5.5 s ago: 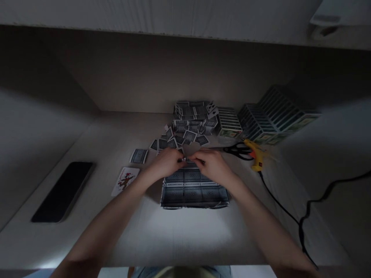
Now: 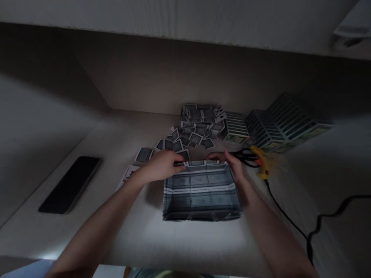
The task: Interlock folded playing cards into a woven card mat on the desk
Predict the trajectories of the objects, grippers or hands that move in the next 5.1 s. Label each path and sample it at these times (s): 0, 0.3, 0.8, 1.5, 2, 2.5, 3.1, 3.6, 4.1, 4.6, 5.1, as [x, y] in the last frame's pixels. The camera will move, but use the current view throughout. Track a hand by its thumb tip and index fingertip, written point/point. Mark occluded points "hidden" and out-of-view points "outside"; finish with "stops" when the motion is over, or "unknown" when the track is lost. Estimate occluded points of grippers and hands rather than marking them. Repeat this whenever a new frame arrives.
woven playing-card tray: [201, 192] [194, 195] [194, 198] [195, 198] [195, 197] [195, 198] [189, 199] stops
folded playing card: [183, 154] [183, 154] [183, 154] [183, 154] [183, 154] [183, 154] [183, 154] [183, 154] [182, 155] [196, 140] [194, 147]
left hand: [185, 168]/[185, 169] [185, 168]/[185, 170] [184, 168]/[184, 172] [187, 170]/[184, 171] [190, 170]/[185, 171] [189, 173]/[182, 173] [186, 173]/[187, 173] [186, 174]/[187, 173] [188, 174]/[186, 173] [190, 175]/[188, 174] [187, 149]/[192, 143]
right hand: [218, 151]/[206, 158] [203, 164]/[199, 160] [195, 167]/[191, 169] [203, 171]/[204, 176] [206, 173]/[205, 177] [205, 173]/[202, 177] [200, 164]/[198, 168] [191, 164]/[183, 154] [190, 160]/[185, 157] [203, 148]/[198, 151] [200, 153]/[199, 157]

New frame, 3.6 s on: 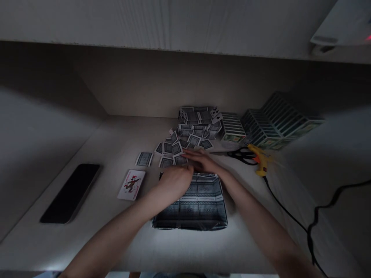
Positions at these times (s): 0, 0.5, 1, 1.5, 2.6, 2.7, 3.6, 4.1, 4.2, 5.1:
woven playing-card tray: [191, 202] [191, 203] [192, 203] [190, 201] [190, 201] [190, 201] [195, 209] [182, 187] stops
folded playing card: [180, 160] [183, 157] [195, 141] [194, 148] [195, 154] [195, 153] [215, 147] [210, 149] [210, 149] [207, 145]
left hand: [187, 175]/[188, 174] [189, 175]/[188, 174] [192, 176]/[189, 176] [187, 151]/[191, 144] [189, 156]/[193, 158] [189, 155]/[193, 158] [194, 181]/[193, 185] [181, 164]/[179, 168] [181, 164]/[178, 168] [179, 167]/[177, 169]
right hand: [191, 165]/[183, 156] [190, 161]/[186, 159] [202, 149]/[198, 152] [200, 154]/[199, 157] [205, 159]/[205, 159] [204, 160]/[205, 158] [216, 152]/[215, 151] [213, 154]/[212, 154] stops

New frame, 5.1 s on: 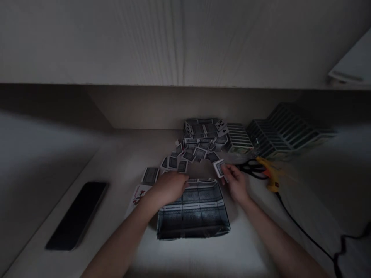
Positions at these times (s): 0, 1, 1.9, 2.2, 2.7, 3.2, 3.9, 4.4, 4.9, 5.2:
woven playing-card tray: [193, 209] [193, 211] [192, 214] [193, 214] [191, 216] [193, 217] stops
folded playing card: [220, 168] [220, 168] [219, 172] [219, 171] [214, 175] [224, 180] [221, 182] [221, 182] [234, 176] [220, 183]
left hand: [187, 186]/[185, 186] [189, 186]/[188, 187] [198, 193]/[192, 188] [198, 192]/[192, 189] [200, 190]/[198, 184] [200, 190]/[201, 188] [202, 187]/[206, 187] stops
right hand: [223, 168]/[221, 171] [224, 166]/[222, 170] [224, 174]/[221, 172] [222, 174]/[222, 170] [219, 177]/[220, 172] [225, 182]/[225, 176] [222, 185]/[222, 180] [222, 184]/[223, 180] [234, 179]/[235, 173] [220, 187]/[219, 182]

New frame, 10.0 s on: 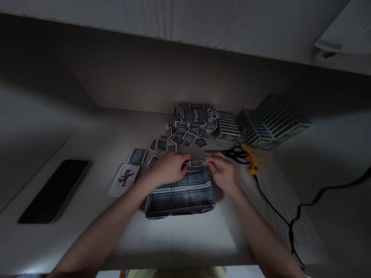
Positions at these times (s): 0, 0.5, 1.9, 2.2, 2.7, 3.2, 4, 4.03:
left hand: [188, 166]/[191, 163] [191, 164]/[198, 160] [190, 168]/[193, 167] stops
right hand: [206, 162]/[203, 162] [208, 161]/[203, 159] [206, 163]/[203, 163] [207, 163]/[203, 163] [202, 167]/[200, 166] [202, 164]/[195, 166] [203, 167]/[199, 168] [203, 167]/[199, 167]

